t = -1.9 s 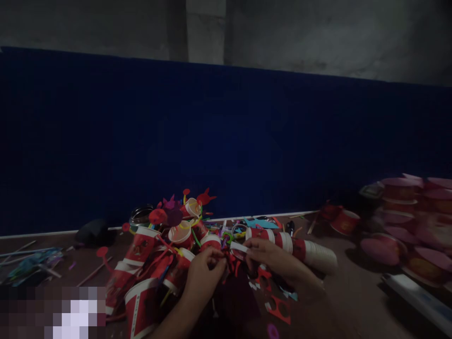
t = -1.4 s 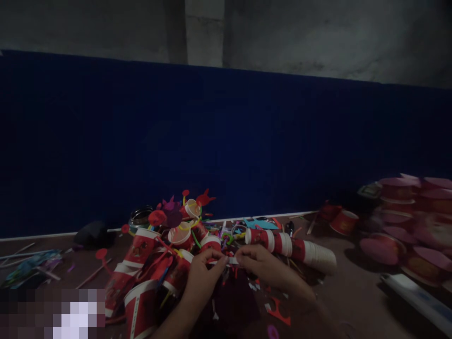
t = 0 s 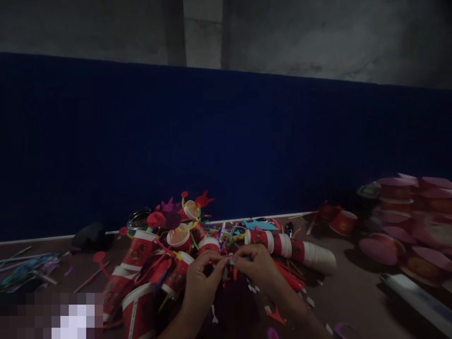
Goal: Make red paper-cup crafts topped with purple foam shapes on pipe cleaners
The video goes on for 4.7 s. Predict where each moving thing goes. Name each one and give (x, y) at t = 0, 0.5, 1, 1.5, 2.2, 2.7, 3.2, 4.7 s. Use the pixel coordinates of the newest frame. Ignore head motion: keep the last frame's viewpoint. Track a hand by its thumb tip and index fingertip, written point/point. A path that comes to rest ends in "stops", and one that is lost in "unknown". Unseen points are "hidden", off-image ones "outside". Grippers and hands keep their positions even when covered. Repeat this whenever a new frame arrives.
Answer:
red paper cup with green and purple pipe cleaners: (208, 246) (208, 246) (208, 246) (208, 246) (208, 246) (208, 246) (208, 246) (212, 303)
thin roll of white tape: (230, 268) (230, 262) (228, 265) (227, 267) (229, 271) (241, 287) (246, 294) (246, 294)
small piece of white tape: hidden hidden hidden hidden (225, 260) (220, 250) hidden hidden
left hand: (225, 258)/(226, 265) (214, 255)/(215, 261) (222, 254)/(222, 252) (223, 255)/(222, 261) (220, 260)/(221, 268) (216, 247)/(215, 249) unknown
right hand: (234, 260)/(233, 269) (236, 249)/(240, 259) (232, 253)/(231, 264) (230, 256)/(226, 268) (233, 255)/(229, 270) (237, 258)/(232, 257) (233, 249)/(229, 242) (225, 283)/(211, 238)

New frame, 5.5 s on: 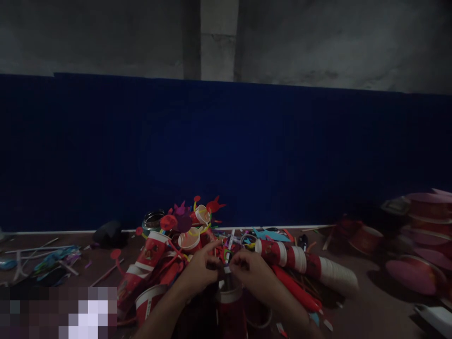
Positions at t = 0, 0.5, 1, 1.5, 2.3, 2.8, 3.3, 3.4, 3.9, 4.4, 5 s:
red paper cup with green and purple pipe cleaners: (231, 309) (231, 307) (232, 303) (233, 319) (235, 314) (240, 311) (241, 305) (239, 303) (232, 295) hidden hidden
left hand: (226, 276)/(223, 241) (224, 277)/(224, 242) (229, 268)/(220, 236) (232, 289)/(226, 239) (232, 278)/(224, 237) (229, 284)/(227, 238) (227, 273)/(218, 232) (228, 270)/(216, 231) (227, 274)/(219, 232) (223, 276)/(218, 231) (223, 276)/(220, 232)
right hand: (234, 266)/(230, 272) (232, 263)/(228, 271) (232, 262)/(225, 263) (226, 283)/(232, 282) (232, 275)/(228, 271) (232, 270)/(230, 266) (237, 262)/(231, 257) (236, 262)/(231, 265) (237, 272)/(230, 272) (236, 268)/(229, 272) (236, 272)/(228, 270)

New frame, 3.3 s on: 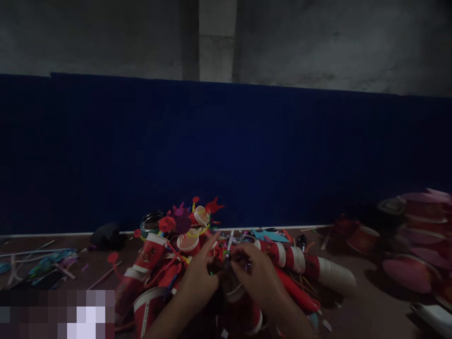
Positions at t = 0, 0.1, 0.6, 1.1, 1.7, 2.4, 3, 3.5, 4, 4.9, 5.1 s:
red paper cup with green and purple pipe cleaners: (240, 306) (238, 304) (231, 297) hidden hidden (235, 285) (225, 255) (232, 300) (231, 305) (231, 300) (232, 296)
dark purple foam circle: hidden hidden hidden hidden hidden hidden (218, 275) (230, 253) (224, 262) (214, 251) (213, 247)
left hand: (227, 274)/(217, 233) (227, 271)/(215, 232) (226, 275)/(218, 233) (222, 277)/(217, 232) (222, 277)/(219, 233) (215, 262)/(208, 226) (207, 246)/(198, 225) (224, 275)/(214, 230) (221, 283)/(219, 235) (222, 254)/(212, 223) (222, 250)/(209, 225)
right hand: (236, 263)/(230, 258) (235, 263)/(230, 266) (236, 273)/(229, 273) (235, 269)/(228, 273) (235, 273)/(227, 271) (255, 246)/(255, 251) (228, 269)/(230, 282) (242, 248)/(240, 259) (235, 253)/(236, 266) (230, 290)/(224, 276) (233, 281)/(230, 279)

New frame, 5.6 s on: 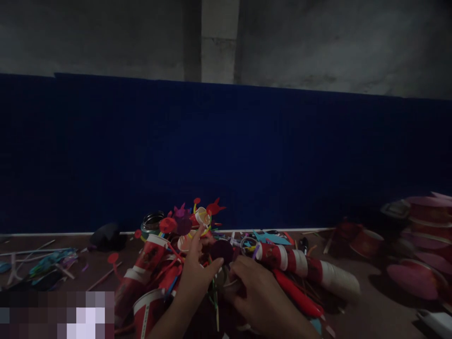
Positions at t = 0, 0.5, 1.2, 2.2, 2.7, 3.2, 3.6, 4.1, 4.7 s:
red paper cup with green and purple pipe cleaners: (231, 294) (230, 291) (229, 293) (229, 299) (234, 277) (233, 273) (241, 282) (241, 282) (226, 259)
dark purple foam circle: (222, 252) (220, 250) (221, 253) (220, 260) (233, 238) (242, 236) (260, 257) (259, 259) (223, 223)
left hand: (220, 257)/(204, 225) (219, 251)/(205, 230) (221, 254)/(208, 228) (226, 260)/(208, 228) (213, 243)/(203, 223) (239, 293)/(221, 235) (245, 316)/(234, 240) (241, 312)/(236, 242) (231, 269)/(213, 234)
right hand: (236, 286)/(234, 289) (237, 289)/(233, 289) (239, 289)/(237, 291) (230, 292)/(227, 293) (240, 276)/(242, 279) (252, 251)/(251, 237) (251, 263)/(246, 244) (248, 261)/(246, 242) (257, 238)/(261, 225)

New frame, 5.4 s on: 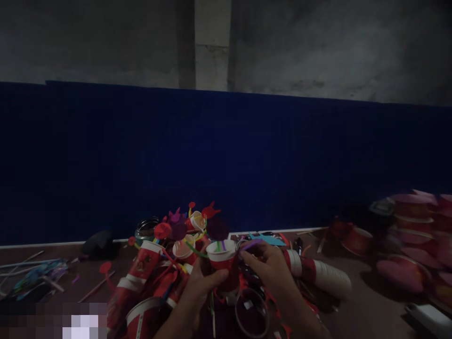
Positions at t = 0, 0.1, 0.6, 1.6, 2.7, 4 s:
red paper cup with green and purple pipe cleaners: (222, 265) (222, 264) (222, 263) (221, 264) (239, 256) (217, 300)
dark purple foam circle: (218, 230) (217, 228) (221, 226) (216, 228) (236, 216) (205, 253)
left hand: (227, 272)/(221, 240) (227, 271)/(220, 241) (227, 269)/(208, 236) (227, 268)/(208, 235) (206, 248)/(205, 248) (186, 242)/(185, 243)
right hand: (241, 250)/(239, 249) (240, 252)/(238, 250) (244, 248)/(242, 238) (242, 251)/(252, 225) (244, 247)/(242, 232) (220, 295)/(214, 283)

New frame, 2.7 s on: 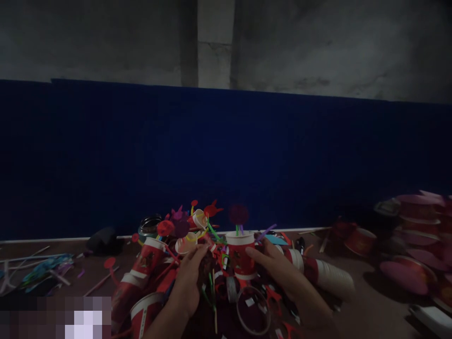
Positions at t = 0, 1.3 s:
red paper cup with green and purple pipe cleaners: (242, 254) (219, 297)
dark purple foam circle: (239, 215) (208, 250)
left hand: (209, 245)/(207, 245) (189, 240)/(188, 241)
right hand: (247, 246)/(244, 231) (222, 292)/(216, 280)

